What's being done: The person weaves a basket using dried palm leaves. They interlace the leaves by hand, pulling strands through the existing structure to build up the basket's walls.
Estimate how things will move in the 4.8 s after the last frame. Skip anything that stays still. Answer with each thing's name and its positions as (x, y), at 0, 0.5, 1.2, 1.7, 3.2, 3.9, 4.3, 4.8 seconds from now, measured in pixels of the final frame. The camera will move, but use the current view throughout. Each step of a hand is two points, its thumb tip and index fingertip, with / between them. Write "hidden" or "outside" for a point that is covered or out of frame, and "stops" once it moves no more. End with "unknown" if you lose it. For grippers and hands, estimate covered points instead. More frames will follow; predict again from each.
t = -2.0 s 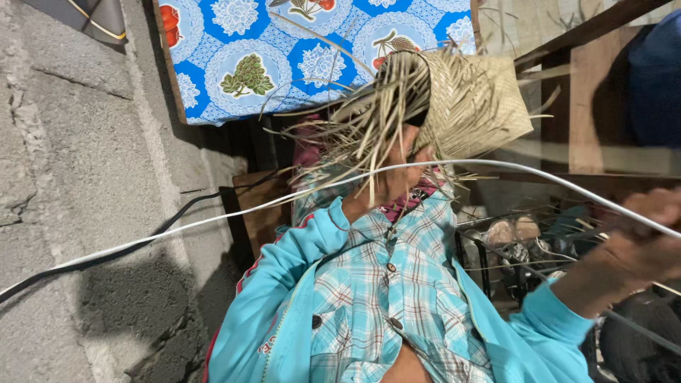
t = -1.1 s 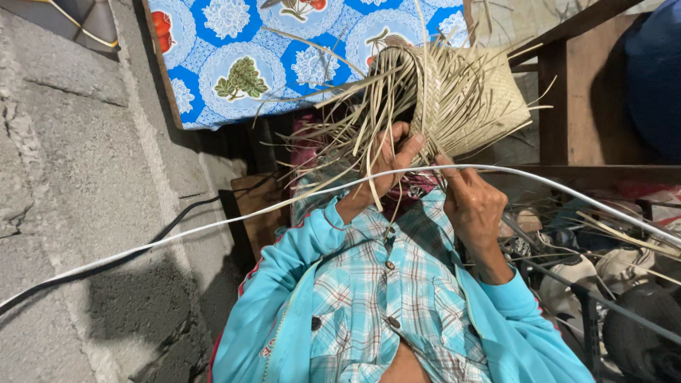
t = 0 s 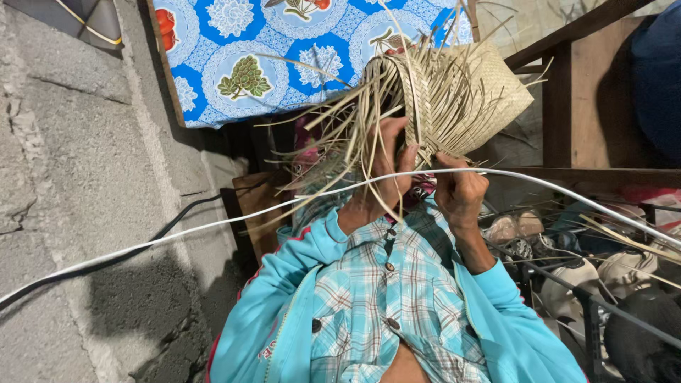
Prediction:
left hand: (413, 146)/(404, 122) (426, 147)/(408, 127) (431, 175)/(441, 164) (404, 174)/(410, 171) (417, 157)/(413, 152) (422, 151)/(416, 143) (415, 180)/(410, 155) (425, 157)/(415, 144)
right hand: (444, 167)/(441, 157) (438, 171)/(436, 162) (431, 176)/(436, 162) (436, 170)/(437, 156) (438, 164)/(437, 160) (443, 176)/(434, 156) (445, 181)/(443, 153) (450, 192)/(438, 160)

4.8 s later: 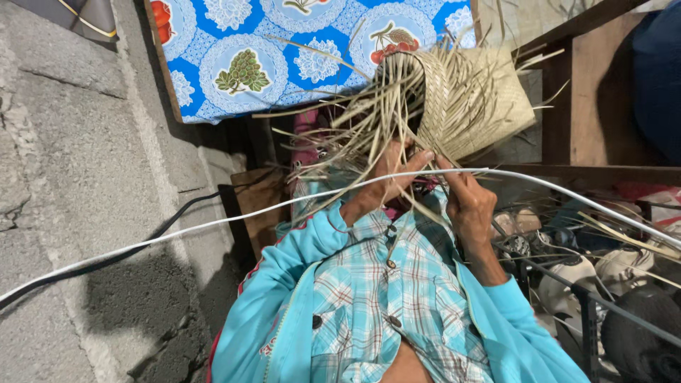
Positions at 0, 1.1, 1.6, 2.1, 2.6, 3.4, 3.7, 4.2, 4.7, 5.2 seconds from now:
left hand: (429, 153)/(418, 140) (432, 150)/(425, 142) (426, 133)/(424, 145) (425, 132)/(422, 147) (426, 132)/(419, 154) (433, 139)/(434, 155) (423, 133)/(422, 154) (419, 133)/(423, 149) (420, 141)/(419, 136) (416, 171)/(435, 158)
right hand: (454, 189)/(443, 156) (626, 199)/(642, 184) (457, 174)/(447, 151) (457, 180)/(447, 155) (458, 181)/(448, 159) (454, 169)/(451, 157) (451, 171)/(448, 161) (448, 171)/(442, 155) (446, 170)/(444, 160) (445, 171)/(445, 164)

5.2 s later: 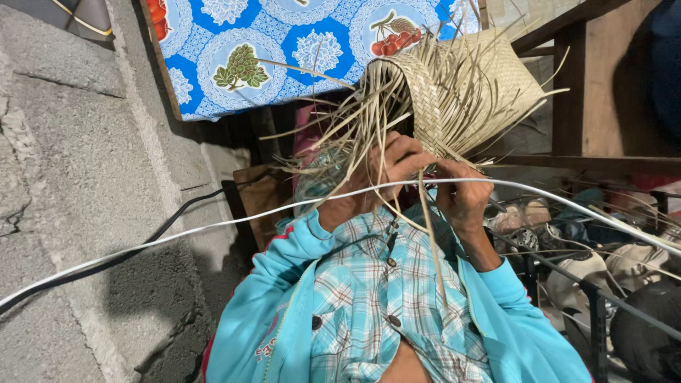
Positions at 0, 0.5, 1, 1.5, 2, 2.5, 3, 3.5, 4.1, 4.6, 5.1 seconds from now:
left hand: (411, 169)/(429, 156) (428, 201)/(435, 193) (445, 282)/(443, 273) (403, 221)/(416, 215) (413, 163)/(412, 151) (412, 155)/(408, 148) (414, 157)/(412, 150) (421, 168)/(411, 158) (392, 162)/(413, 141) (422, 159)/(402, 125) (412, 150)/(414, 124)
right hand: (442, 168)/(441, 161) (419, 184)/(439, 164) (439, 167)/(442, 159) (441, 167)/(438, 157) (439, 165)/(439, 157) (441, 168)/(440, 158) (441, 165)/(441, 157) (444, 169)/(434, 152) (455, 184)/(440, 158) (464, 200)/(449, 168) (468, 199)/(452, 169)

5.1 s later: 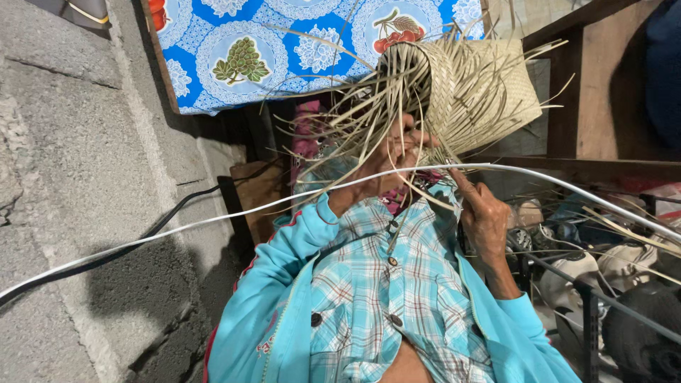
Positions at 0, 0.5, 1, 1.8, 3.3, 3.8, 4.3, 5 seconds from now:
partly woven palm-leaf basket: (462, 94) (462, 100) (469, 99) (469, 99) (477, 89) (478, 89) (464, 85) (466, 85)
left hand: (417, 149)/(420, 123) (428, 167)/(428, 152) (433, 189)/(432, 157) (433, 158)/(435, 141) (444, 125)/(442, 126) (450, 130)/(444, 132) (439, 117)/(437, 118) (435, 128)/(437, 133)
right hand: (470, 200)/(455, 169) (472, 205)/(460, 174) (476, 209)/(468, 177) (488, 226)/(481, 196) (467, 177)/(457, 148) (455, 148)/(461, 154) (494, 166)/(495, 164) (483, 174)/(482, 157)

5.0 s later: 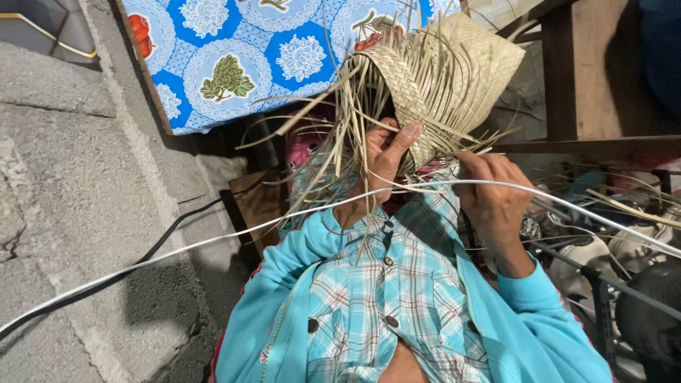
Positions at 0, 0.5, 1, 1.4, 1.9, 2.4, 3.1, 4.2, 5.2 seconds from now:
left hand: (413, 129)/(416, 134) (416, 133)/(421, 138) (416, 140)/(417, 139) (400, 146)/(391, 119) (422, 153)/(424, 149) (345, 118)/(350, 122) (406, 151)/(399, 148) (410, 150)/(407, 146) (412, 149)/(409, 141)
right hand: (466, 171)/(462, 155) (456, 175)/(453, 154) (444, 161)/(443, 156) (441, 159)/(442, 154) (438, 164)/(437, 155) (441, 162)/(440, 155) (438, 158)/(436, 152) (435, 155)/(437, 154) (434, 154)/(435, 153)

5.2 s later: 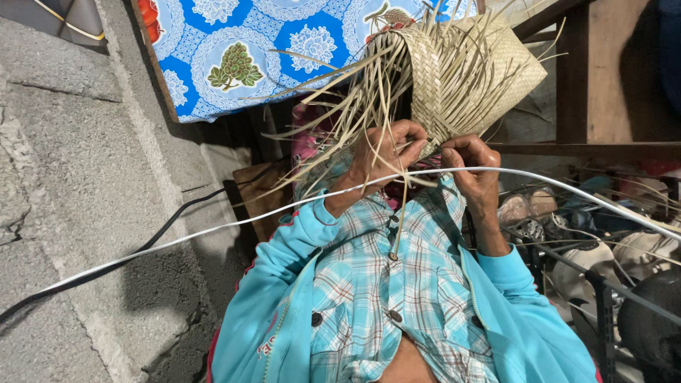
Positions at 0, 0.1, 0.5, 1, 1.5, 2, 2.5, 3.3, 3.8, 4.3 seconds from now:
left hand: (424, 143)/(420, 136) (423, 143)/(420, 136) (423, 143)/(421, 138) (427, 135)/(421, 132) (423, 120)/(405, 131) (416, 109)/(409, 127) (404, 98)/(389, 121) (430, 119)/(427, 140) (428, 130)/(416, 143) (431, 131)/(427, 145)
right hand: (445, 149)/(446, 148) (444, 150)/(445, 149) (444, 151)/(446, 150) (444, 153)/(444, 141) (453, 164)/(438, 142) (480, 198)/(473, 170) (520, 203)/(520, 191) (452, 166)/(444, 142) stops

